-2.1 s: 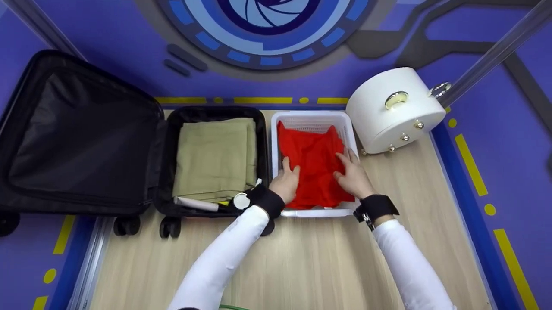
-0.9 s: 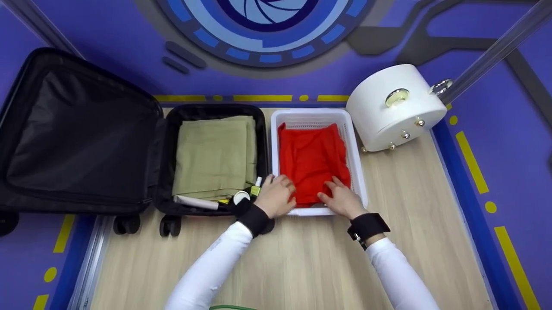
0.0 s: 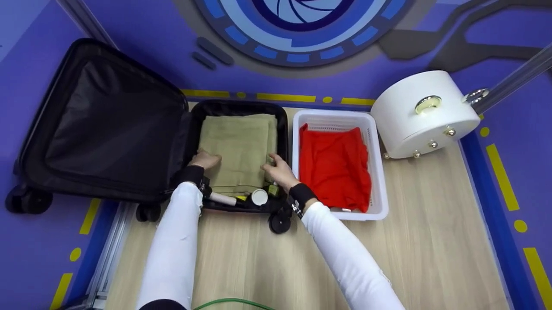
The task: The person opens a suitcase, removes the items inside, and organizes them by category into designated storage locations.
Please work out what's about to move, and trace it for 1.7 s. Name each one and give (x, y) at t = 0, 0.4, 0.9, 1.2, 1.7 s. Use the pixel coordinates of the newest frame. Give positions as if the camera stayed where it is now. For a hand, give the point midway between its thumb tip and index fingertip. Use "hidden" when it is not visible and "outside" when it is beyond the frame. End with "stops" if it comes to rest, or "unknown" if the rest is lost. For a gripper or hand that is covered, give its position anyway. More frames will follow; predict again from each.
khaki folded garment: (238, 152) (238, 153) (242, 151) (242, 147) (257, 134)
left hand: (213, 156) (210, 160) (227, 152) (225, 142) (238, 131)
right hand: (268, 162) (262, 165) (266, 163) (269, 161) (291, 147)

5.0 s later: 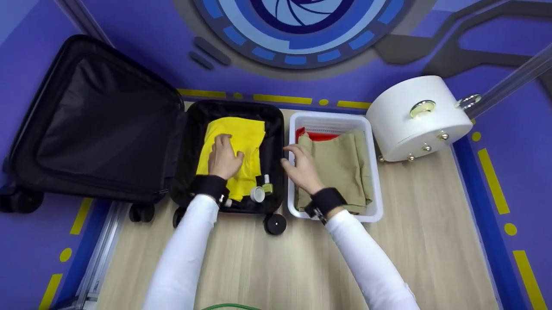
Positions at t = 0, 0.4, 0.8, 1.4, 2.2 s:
left hand: (241, 147) (214, 155) (215, 165) (227, 155) (226, 138)
right hand: (287, 158) (254, 169) (257, 171) (260, 170) (269, 153)

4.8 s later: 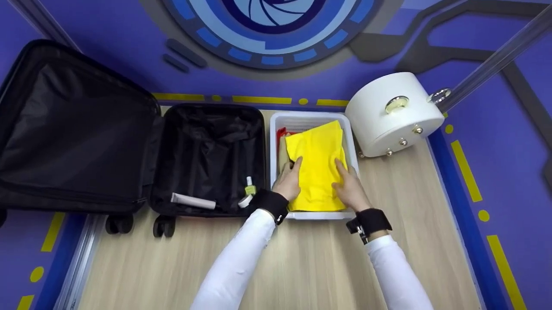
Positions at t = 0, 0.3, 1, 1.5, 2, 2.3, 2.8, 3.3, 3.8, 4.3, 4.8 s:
yellow folded garment: (317, 168) (317, 165) (318, 165) (310, 144) stops
white plastic basket: (315, 164) (315, 164) (315, 164) (316, 165) (314, 160) (310, 148) (309, 141) stops
white round cosmetics organizer: (394, 114) (394, 114) (394, 114) (394, 114) (394, 114) (394, 114) (394, 114) (394, 114) (392, 114) (396, 121) (402, 136)
left hand: (301, 172) (306, 186) (307, 203) (274, 205) (270, 204) stops
right hand: (339, 172) (330, 185) (320, 200) (307, 217) (304, 211) (302, 197) (300, 188) (351, 136) (428, 91) (432, 107) (436, 129)

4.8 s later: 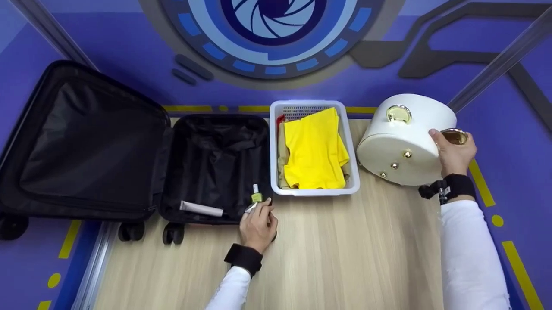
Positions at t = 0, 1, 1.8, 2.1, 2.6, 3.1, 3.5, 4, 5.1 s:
white round cosmetics organizer: (407, 140) (417, 188) (418, 212) stops
left hand: (274, 212) (275, 212) (281, 207) (324, 206) (386, 215) (401, 224) (392, 228) (371, 237) (299, 196)
right hand: (442, 133) (453, 196) (452, 214) (431, 195) (425, 195) stops

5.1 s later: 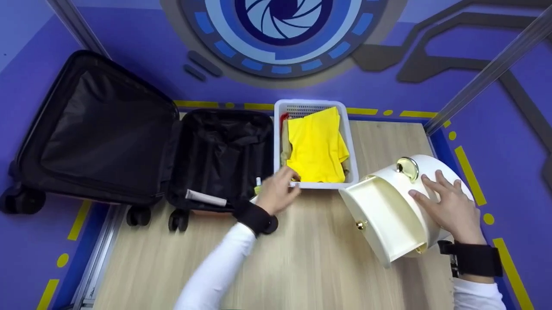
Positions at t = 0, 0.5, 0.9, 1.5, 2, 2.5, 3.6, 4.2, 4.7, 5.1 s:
small round white makeup jar: hidden hidden hidden (282, 162) (370, 192) hidden (379, 216) (380, 211) stops
left hand: (301, 186) (264, 196) (263, 194) (293, 167) (376, 197) (400, 221) (391, 201) (341, 227) (361, 229) (371, 225)

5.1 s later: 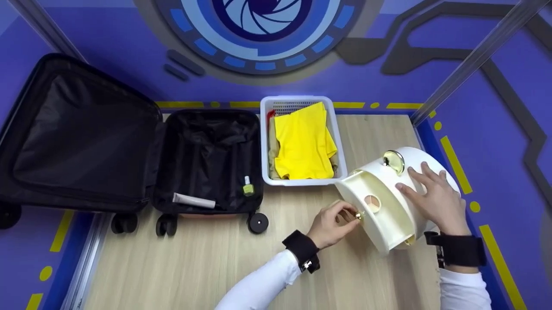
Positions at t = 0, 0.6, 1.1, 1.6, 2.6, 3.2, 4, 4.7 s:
left hand: (360, 220) (382, 207) (377, 209) (373, 215) (349, 234) (343, 237) (263, 169) (254, 187)

